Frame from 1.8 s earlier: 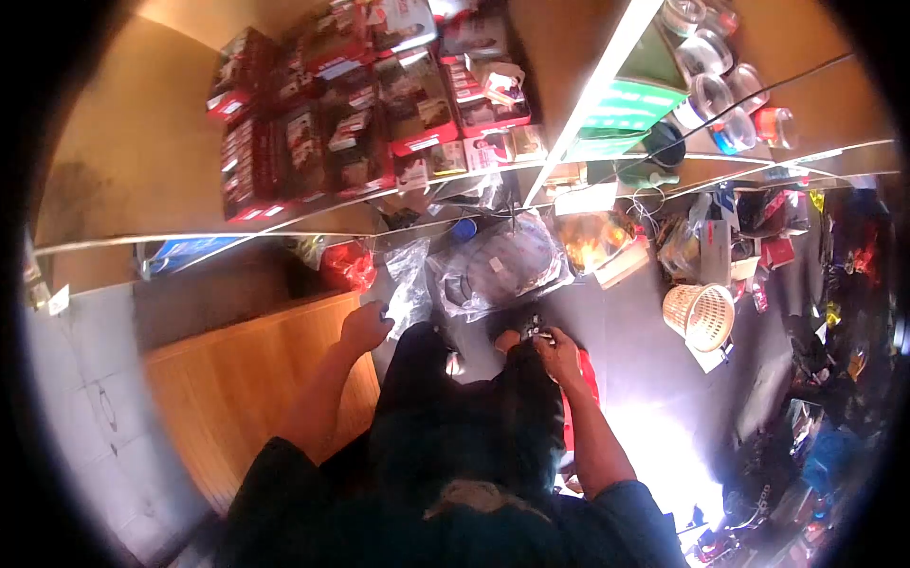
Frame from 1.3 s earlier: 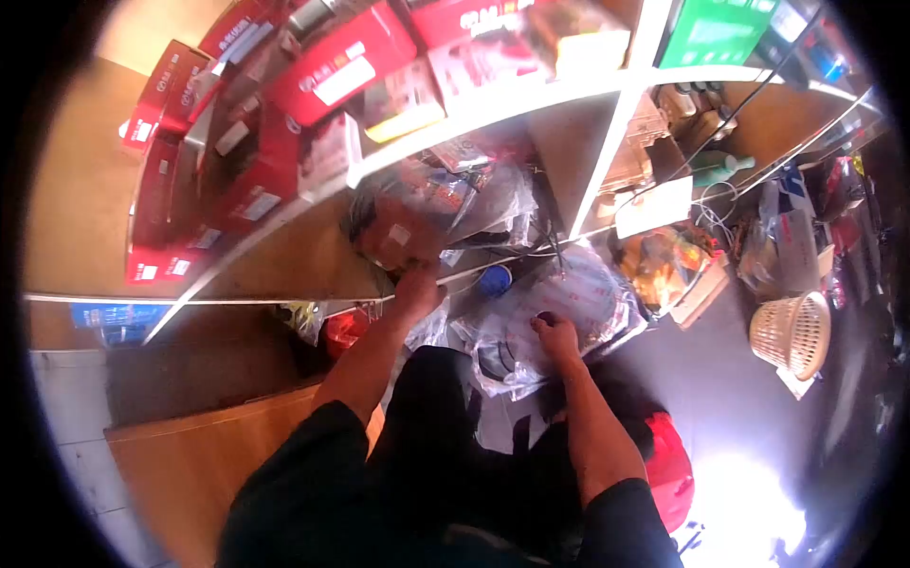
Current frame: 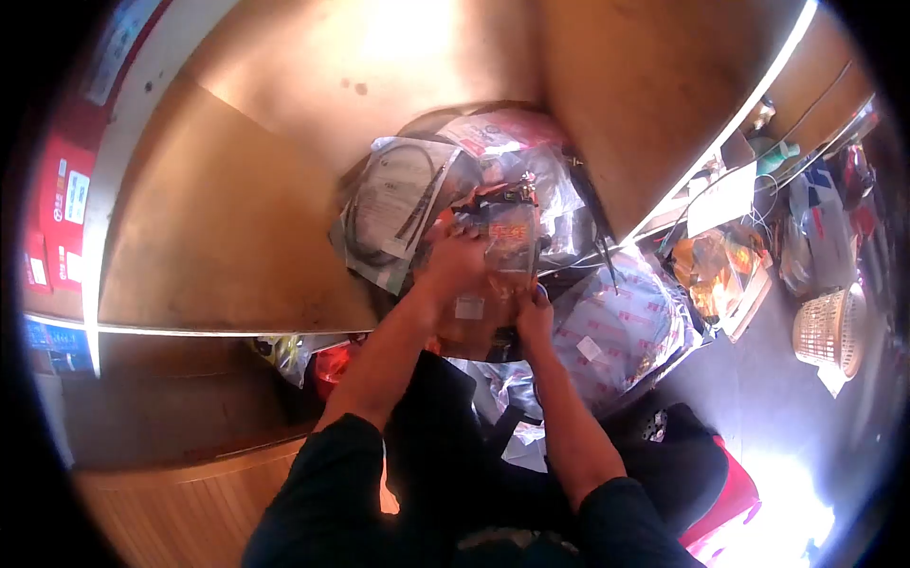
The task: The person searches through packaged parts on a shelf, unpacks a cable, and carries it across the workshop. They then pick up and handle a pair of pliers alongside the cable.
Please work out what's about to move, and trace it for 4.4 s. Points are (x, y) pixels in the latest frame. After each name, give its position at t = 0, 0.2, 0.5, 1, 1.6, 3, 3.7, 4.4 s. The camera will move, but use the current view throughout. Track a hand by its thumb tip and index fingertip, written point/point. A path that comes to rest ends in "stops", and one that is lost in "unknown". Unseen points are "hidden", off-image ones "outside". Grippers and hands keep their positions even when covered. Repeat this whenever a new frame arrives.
orange and blue cable packets: (483, 277) (495, 279) (524, 282) (524, 289) (522, 294) (512, 292) (501, 288) (498, 280)
small crumpled clear plastic wrapper: hidden hidden hidden hidden hidden (479, 239) (452, 227) hidden
left hand: (488, 259)/(487, 238) (496, 263)/(494, 252) (493, 276)/(501, 264) (481, 267)/(477, 264) (487, 276)/(489, 261) (471, 223)/(462, 210) (435, 228)/(426, 214) (400, 254)/(383, 243)
right hand: (516, 291)/(516, 289) (528, 288)/(526, 285) (559, 272)/(560, 269) (551, 279)/(550, 276) (552, 281)/(546, 278) (548, 284)/(544, 281) (533, 283)/(537, 277) (543, 268)/(539, 264)

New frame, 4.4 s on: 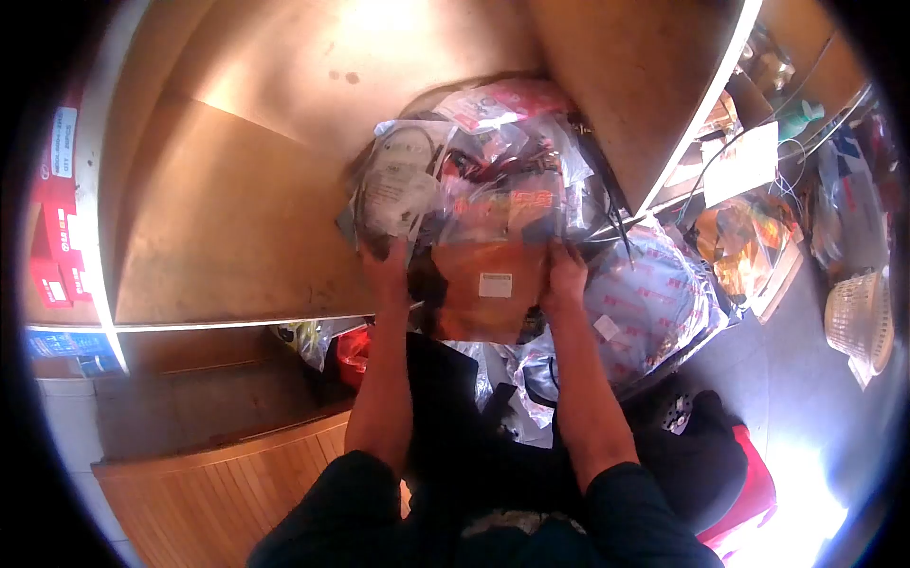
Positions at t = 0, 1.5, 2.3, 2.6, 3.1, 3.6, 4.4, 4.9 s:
orange and blue cable packets: (493, 258) (466, 217) (446, 163) (452, 164) (444, 162) (628, 251) (676, 386) (603, 338)
large clear red-printed bag of cables: (640, 310) (640, 310) (640, 310) (640, 310) (640, 310) (640, 310) (640, 310) (646, 288)
left hand: (397, 237)/(382, 227) (357, 245)/(362, 221) (436, 234)/(422, 211) (416, 207)/(409, 191) (418, 219)/(422, 205) (599, 349)/(594, 327) (523, 327)/(523, 306) (550, 332)/(536, 300)
right hand: (551, 244)/(547, 240) (551, 244)/(546, 237) (570, 233)/(547, 234) (572, 226)/(545, 227) (558, 235)/(538, 236) (638, 287)/(629, 277) (721, 345)/(713, 327) (648, 316)/(661, 284)

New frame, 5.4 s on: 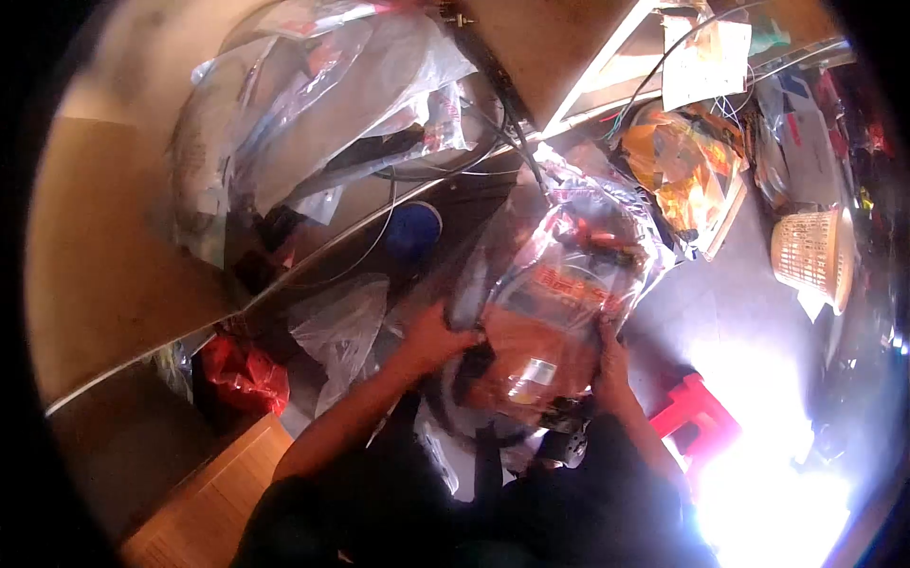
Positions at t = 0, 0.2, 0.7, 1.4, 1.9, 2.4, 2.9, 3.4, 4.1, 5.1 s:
orange and blue cable packets: (552, 324) (575, 324) (591, 330) (633, 323) (662, 318) (658, 310) stops
large clear red-printed bag of cables: (540, 263) (521, 291) (567, 274) (728, 383) (655, 278) (612, 272) (629, 278) (593, 284) stops
white and green packet with coiled black cable: (213, 149) (213, 149) (213, 149) (213, 149) (213, 149) (213, 149) (213, 149) (115, 114) (98, 113) hidden
stack of clear bagged cables: (341, 111) (341, 111) (341, 111) (341, 111) (341, 111) (341, 111) (347, 91) (289, 10) (264, 38) hidden
left hand: (481, 341)/(463, 311) (506, 368)/(487, 343) (504, 311)/(489, 260) (647, 444)/(650, 422) (623, 298)/(609, 267) (391, 202)/(387, 134) (332, 181)/(329, 116) (229, 27)/outside outside unknown
right hand: (611, 317)/(595, 317) (624, 326)/(599, 326) (625, 363)/(605, 355) (682, 383)/(660, 365) (690, 352)/(673, 333) (729, 309)/(750, 306) (512, 341)/(500, 313) (412, 290)/(420, 263) (325, 156)/(333, 147) unknown

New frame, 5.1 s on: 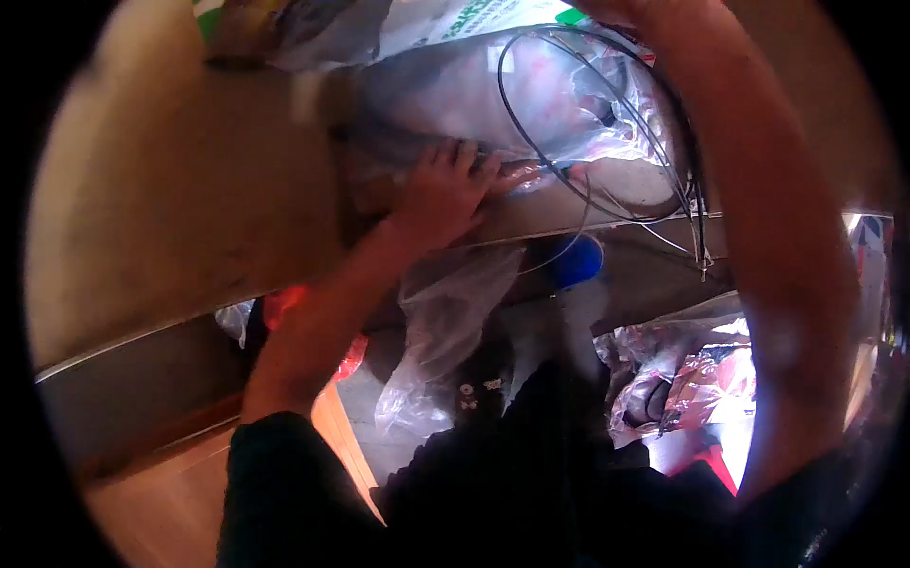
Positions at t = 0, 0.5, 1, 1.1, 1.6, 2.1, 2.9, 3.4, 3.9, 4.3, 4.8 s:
small crumpled clear plastic wrapper: hidden hidden hidden hidden hidden hidden (356, 56) (356, 56) (343, 29) outside (612, 130)
white and green packet with coiled black cable: hidden hidden hidden hidden (326, 39) (405, 89) (530, 178) (571, 207) (582, 207) (491, 124) (424, 98)
stack of clear bagged cables: hidden hidden (506, 26) (509, 24) (557, 48) (481, 39) stops

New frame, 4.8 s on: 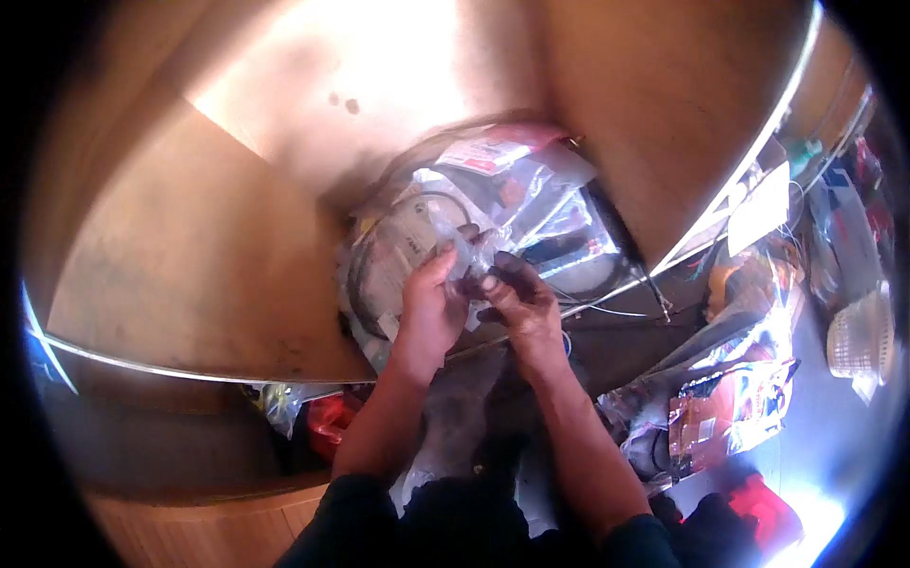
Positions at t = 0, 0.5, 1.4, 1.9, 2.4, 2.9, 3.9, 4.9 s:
small crumpled clear plastic wrapper: (476, 253) (535, 359) (554, 384) stops
white and green packet with coiled black cable: (401, 263) (401, 263) (401, 263) (392, 210) (289, 210) (328, 205) (377, 186) hidden
pink and white packet: (498, 148) (527, 137) (418, 215) (383, 186) (360, 167) (336, 148) (389, 151) (492, 219)
stack of clear bagged cables: (526, 216) (526, 216) (536, 206) (474, 206) (464, 216) (470, 210) (479, 209) (525, 255)
left hand: (447, 248)/(470, 231) (519, 175)/(505, 142) (456, 292)/(446, 249) (392, 245)/(379, 224) (333, 242)/(315, 228) (353, 241)/(337, 228) (384, 236)/(368, 205) (483, 272)/(478, 240)
right hand: (492, 282)/(488, 270) (557, 362)/(575, 342) (522, 223)/(517, 217) (482, 202)/(479, 210) (433, 227)/(453, 202) (535, 215)/(548, 207) (499, 221)/(503, 219) (696, 375)/(698, 359)

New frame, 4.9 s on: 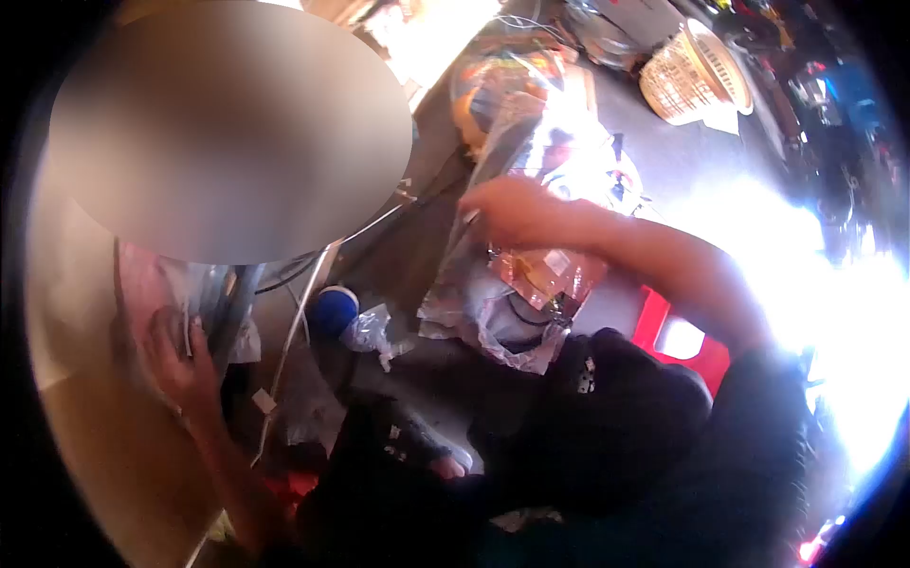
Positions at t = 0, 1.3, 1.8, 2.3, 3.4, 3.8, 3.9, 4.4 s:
orange and blue cable packets: (562, 241) (584, 189) (565, 161) (556, 203) (539, 177) (566, 143) (540, 137) (576, 109)
pink and white packet: (146, 298) (233, 282) stops
left hand: (203, 324)/(175, 303) (529, 206)/(522, 207) (535, 156)/(529, 144) (522, 247)/(515, 236) (547, 175)/(533, 148) (597, 220)/(571, 168) (570, 211)/(546, 171) (542, 137)/(519, 92)
right hand: (481, 237)/(473, 216) (653, 181)/(647, 172) (593, 227)/(579, 222) (548, 274)/(543, 269) (583, 205)/(577, 193) (562, 202)/(562, 173) (566, 202)/(569, 180) (609, 197)/(589, 185)

